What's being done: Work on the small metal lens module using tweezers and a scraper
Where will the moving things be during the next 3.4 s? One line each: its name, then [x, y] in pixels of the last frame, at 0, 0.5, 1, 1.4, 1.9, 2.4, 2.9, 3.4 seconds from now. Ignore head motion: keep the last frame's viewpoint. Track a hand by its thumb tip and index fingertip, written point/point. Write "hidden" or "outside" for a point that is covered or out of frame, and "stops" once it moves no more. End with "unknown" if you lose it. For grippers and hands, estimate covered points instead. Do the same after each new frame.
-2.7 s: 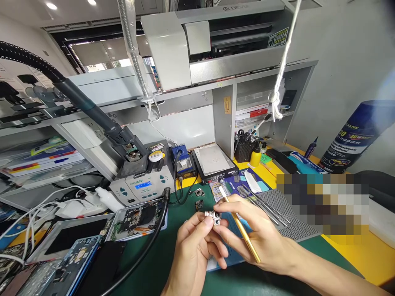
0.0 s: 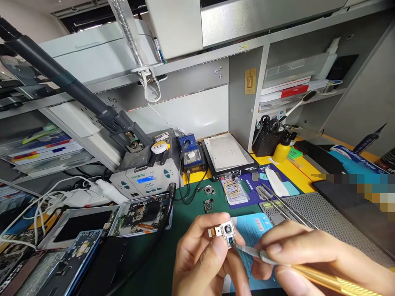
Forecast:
small metal lens module: [226, 233] [228, 234] [230, 235] [237, 243] [214, 215] [211, 216] [212, 221] [206, 231]
gold-handled scraper: hidden hidden [313, 262] [320, 249] [342, 167] hidden hidden hidden
silver metal tweezers: [279, 207] [279, 207] [279, 207] [279, 207] [279, 207] [279, 207] [298, 215] [337, 231]
left hand: [220, 236]/[225, 218] [219, 232]/[228, 219] [221, 235]/[230, 222] [232, 246]/[236, 231] [212, 214]/[215, 207] [214, 219]/[213, 205] [215, 225]/[215, 209] [206, 235]/[211, 216]

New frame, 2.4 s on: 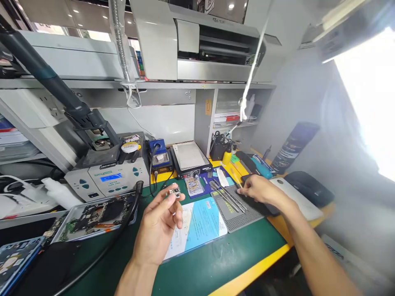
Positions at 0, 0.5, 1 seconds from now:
silver metal tweezers: [225, 197] [231, 196] [243, 195]
right hand: [238, 191]/[241, 190] [219, 195]/[219, 190] [216, 179]/[211, 185]

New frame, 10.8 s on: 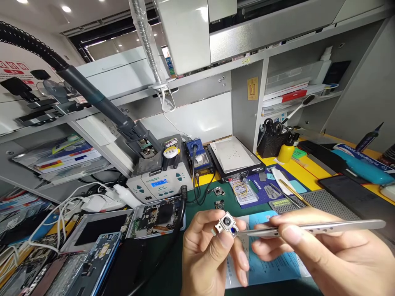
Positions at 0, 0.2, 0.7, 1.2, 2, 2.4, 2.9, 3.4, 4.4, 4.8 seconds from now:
silver metal tweezers: hidden [311, 227] [317, 237] [321, 243] [318, 234] [317, 230] [281, 216] [249, 227] [244, 222] [242, 221]
left hand: [224, 231]/[223, 218] [226, 231]/[224, 217] [226, 229]/[225, 214] [227, 227]/[223, 211] [225, 233]/[222, 216] [224, 234]/[222, 217] [228, 236]/[220, 220] [231, 237]/[222, 227] [226, 231]/[216, 212] [228, 230]/[215, 213]

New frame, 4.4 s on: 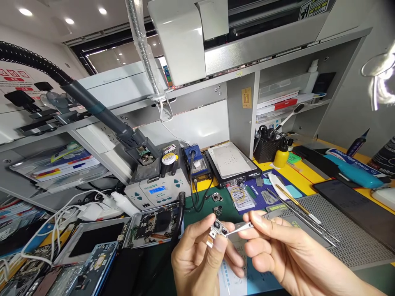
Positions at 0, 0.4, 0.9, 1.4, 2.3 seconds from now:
left hand: [221, 238]/[212, 219] [223, 237]/[211, 220] [229, 236]/[212, 220] [227, 231]/[212, 222] [217, 231]/[209, 216]
right hand: [247, 214]/[239, 234] [245, 217]/[238, 230] [241, 218]/[234, 223] [241, 219]/[232, 224] [243, 221]/[236, 219]

